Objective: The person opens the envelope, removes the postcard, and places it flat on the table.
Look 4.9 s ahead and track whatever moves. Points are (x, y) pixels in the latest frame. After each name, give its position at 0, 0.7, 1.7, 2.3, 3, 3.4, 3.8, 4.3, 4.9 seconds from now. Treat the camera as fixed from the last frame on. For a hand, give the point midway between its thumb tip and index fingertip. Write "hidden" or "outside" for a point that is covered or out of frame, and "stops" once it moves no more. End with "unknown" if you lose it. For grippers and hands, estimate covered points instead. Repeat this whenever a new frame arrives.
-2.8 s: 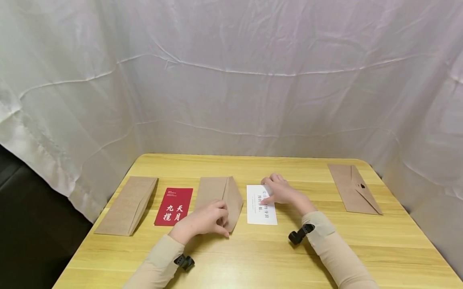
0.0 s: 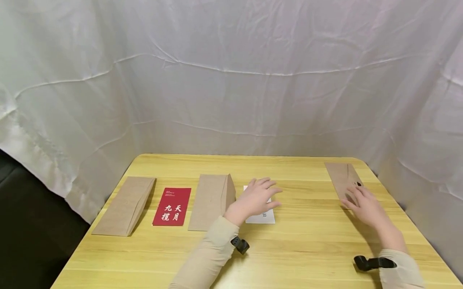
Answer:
brown paper envelope: (348, 185) (349, 187) (328, 196) (315, 198) (299, 202) (294, 203) (292, 203) (291, 203) (295, 203)
left hand: (283, 197) (299, 198) (324, 211) (314, 218) unknown
right hand: (345, 193) (354, 201) (337, 213) (325, 217) (309, 220) (303, 217) (301, 208) (304, 205) (320, 198)

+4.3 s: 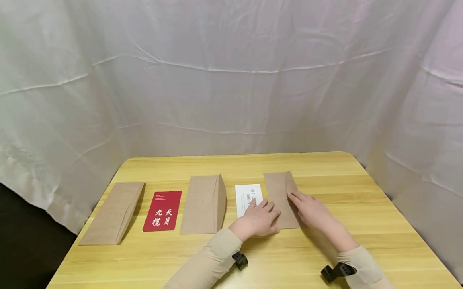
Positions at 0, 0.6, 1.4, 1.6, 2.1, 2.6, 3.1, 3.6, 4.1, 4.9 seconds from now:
right hand: (295, 202) (310, 193) (308, 202) (309, 202) (310, 201) (310, 201) (310, 203) (303, 198) (301, 197) (302, 194)

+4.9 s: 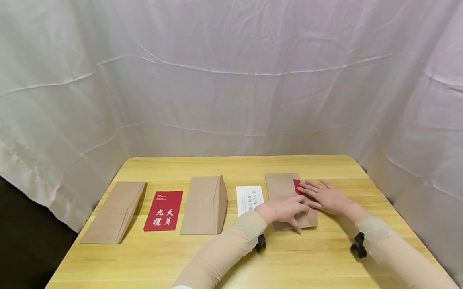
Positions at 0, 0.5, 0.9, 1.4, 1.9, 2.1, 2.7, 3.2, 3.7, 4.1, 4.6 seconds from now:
red postcard with white lettering: (301, 194) (305, 200) (307, 200) (307, 200) (306, 201) (308, 201) (318, 203) (328, 207) (336, 206) stops
right hand: (303, 197) (311, 199) (312, 195) (302, 185) (301, 185) (303, 185) (314, 187) (323, 189) (329, 189) stops

